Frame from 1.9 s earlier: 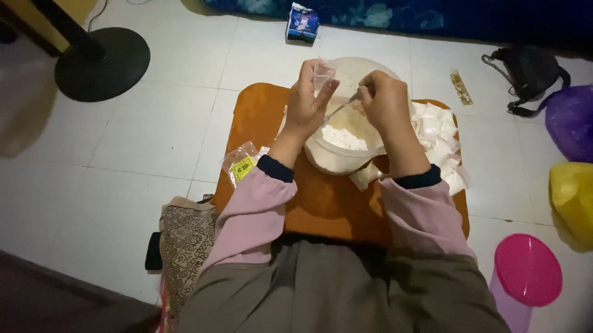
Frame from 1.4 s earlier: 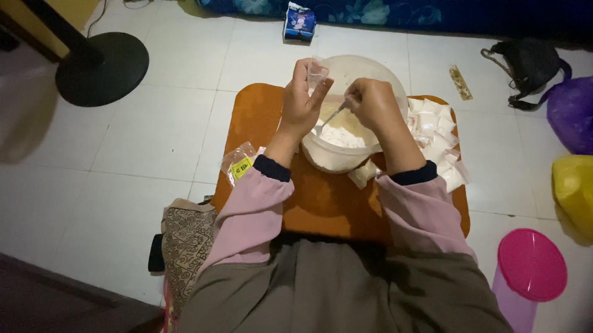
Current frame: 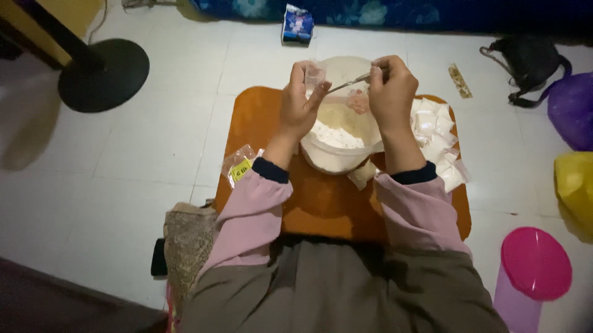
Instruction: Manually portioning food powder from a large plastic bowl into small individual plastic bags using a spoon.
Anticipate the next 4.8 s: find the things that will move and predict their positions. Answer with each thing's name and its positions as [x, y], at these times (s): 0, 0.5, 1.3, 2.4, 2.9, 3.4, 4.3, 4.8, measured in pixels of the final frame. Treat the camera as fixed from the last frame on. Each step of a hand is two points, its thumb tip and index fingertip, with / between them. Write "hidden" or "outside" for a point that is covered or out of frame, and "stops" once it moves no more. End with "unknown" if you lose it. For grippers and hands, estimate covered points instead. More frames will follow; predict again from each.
metal spoon: [350, 82] [401, 63] [373, 73] [361, 93] [334, 115] [394, 79] [359, 82] [416, 55]
small clear plastic bag: [314, 79] [326, 88] [334, 90] [312, 81] [313, 79] [321, 86] [329, 91] [318, 83]
left hand: [328, 83]/[319, 69] [344, 93]/[329, 74] [349, 98]/[333, 79] [321, 81]/[317, 68] [325, 81]/[317, 67] [338, 90]/[325, 74] [347, 96]/[331, 83] [328, 84]/[323, 73]
right hand: [376, 69]/[374, 66] [451, 46]/[448, 40] [406, 55]/[402, 50] [385, 78]/[384, 72] [351, 102]/[348, 98] [434, 63]/[430, 57] [378, 76]/[380, 80] [476, 50]/[476, 52]

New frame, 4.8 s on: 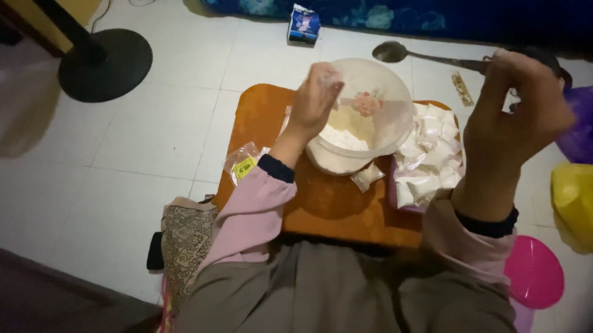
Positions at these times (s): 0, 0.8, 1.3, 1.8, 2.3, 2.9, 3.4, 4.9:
metal spoon: [434, 58] [339, 124] [364, 97] [422, 66] [391, 74] [406, 68] [354, 109] [334, 125]
small clear plastic bag: [330, 81] [326, 80] [327, 78] [334, 88] [342, 90] [335, 87] [316, 80] [327, 84]
left hand: [340, 83]/[334, 72] [338, 80]/[329, 68] [342, 83]/[330, 68] [353, 93]/[338, 78] [356, 99]/[342, 82] [351, 91]/[340, 83] [325, 80]/[323, 71] [344, 88]/[330, 74]
right hand: [495, 56]/[496, 58] [349, 114]/[348, 114] [395, 83]/[392, 77] [483, 54]/[481, 47] [438, 56]/[435, 55] [454, 69]/[450, 80] [374, 95]/[373, 87] [346, 108]/[347, 112]

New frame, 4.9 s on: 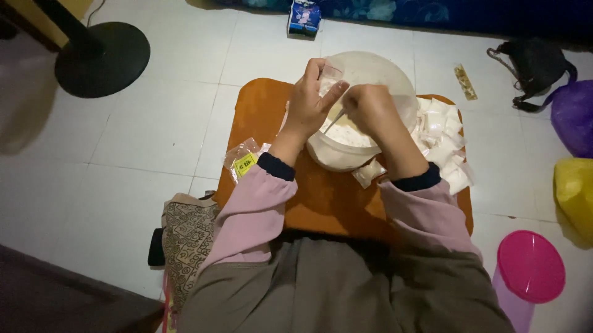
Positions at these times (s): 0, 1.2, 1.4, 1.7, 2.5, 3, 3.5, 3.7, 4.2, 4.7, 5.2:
metal spoon: [335, 121] [428, 72] [430, 67] [420, 66] [372, 82] [441, 56] [376, 87] [353, 105] [352, 100] [401, 63] [374, 75]
small clear plastic bag: [329, 80] [338, 88] [340, 89] [344, 90] [341, 88] [328, 79] [321, 76] [325, 75] [327, 80] [329, 82] [334, 85]
left hand: [346, 84]/[332, 69] [357, 97]/[339, 77] [356, 98]/[340, 78] [357, 100]/[341, 80] [360, 98]/[344, 82] [339, 80]/[333, 72] [333, 77]/[329, 71] [339, 79]/[331, 70] [343, 82]/[332, 74] [348, 88]/[333, 76] [351, 95]/[337, 79]
right hand: [348, 104]/[348, 108] [481, 61]/[481, 56] [490, 52]/[489, 47] [477, 45]/[477, 40] [394, 74]/[391, 76] [505, 56]/[500, 57] [405, 75]/[398, 67] [373, 87]/[369, 82] [378, 83]/[374, 78] [459, 48]/[457, 42] [410, 60]/[407, 62]

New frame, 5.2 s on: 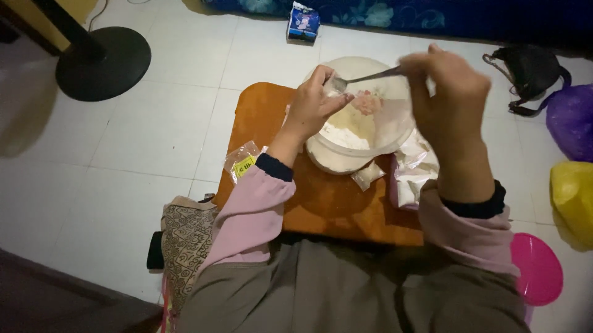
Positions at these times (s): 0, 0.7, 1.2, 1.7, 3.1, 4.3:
metal spoon: [372, 77] [382, 91] [355, 120] [403, 78] [420, 80] hidden
right hand: [407, 62]/[404, 64] [407, 73]/[403, 73] [374, 105]/[367, 100] [447, 61]/[443, 56] [457, 70]/[452, 62] [364, 116]/[367, 119]

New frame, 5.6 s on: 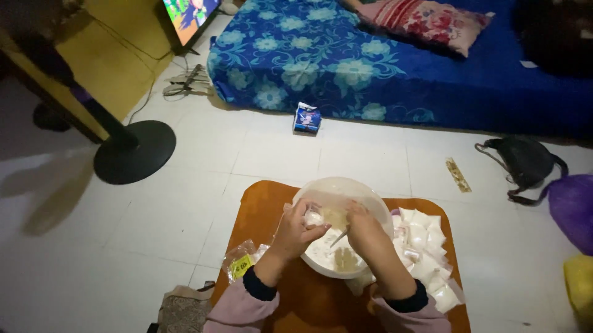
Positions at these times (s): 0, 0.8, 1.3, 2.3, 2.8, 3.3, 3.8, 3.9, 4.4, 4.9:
small clear plastic bag: [313, 217] [310, 217] [312, 219] [313, 219] [312, 219] [315, 218] [321, 218] [324, 215] [334, 221] [332, 223]
left hand: [329, 230]/[318, 210] [326, 229]/[313, 211] [327, 229]/[311, 213] [329, 229]/[315, 210] [329, 230]/[315, 210] [331, 225]/[318, 204] [337, 223]/[323, 200] [336, 222]/[324, 200] [326, 212]/[327, 208] [322, 210]/[323, 209]
right hand: [346, 225]/[347, 222] [346, 233]/[346, 233] [348, 228]/[347, 224] [378, 216]/[371, 228] [371, 221]/[366, 220] [342, 224]/[343, 218] [327, 225]/[328, 225] [333, 219]/[332, 219] [345, 213]/[341, 214] [344, 213]/[346, 205]

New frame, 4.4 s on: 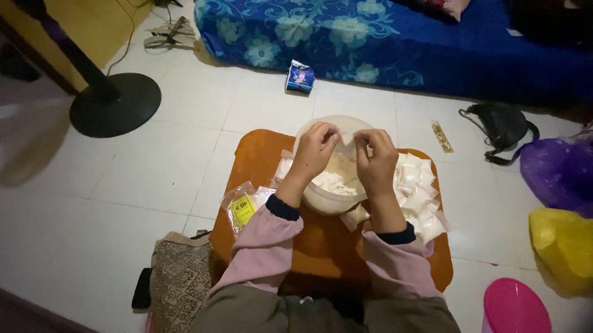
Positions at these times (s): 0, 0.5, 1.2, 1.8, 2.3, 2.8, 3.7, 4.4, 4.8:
right hand: [357, 136]/[354, 136] [357, 136]/[360, 125] [355, 140]/[362, 120] [348, 143]/[354, 121] [345, 146]/[351, 126] [348, 144]/[352, 132] [355, 139]/[361, 131] [346, 142]/[349, 141] [363, 139]/[363, 141]

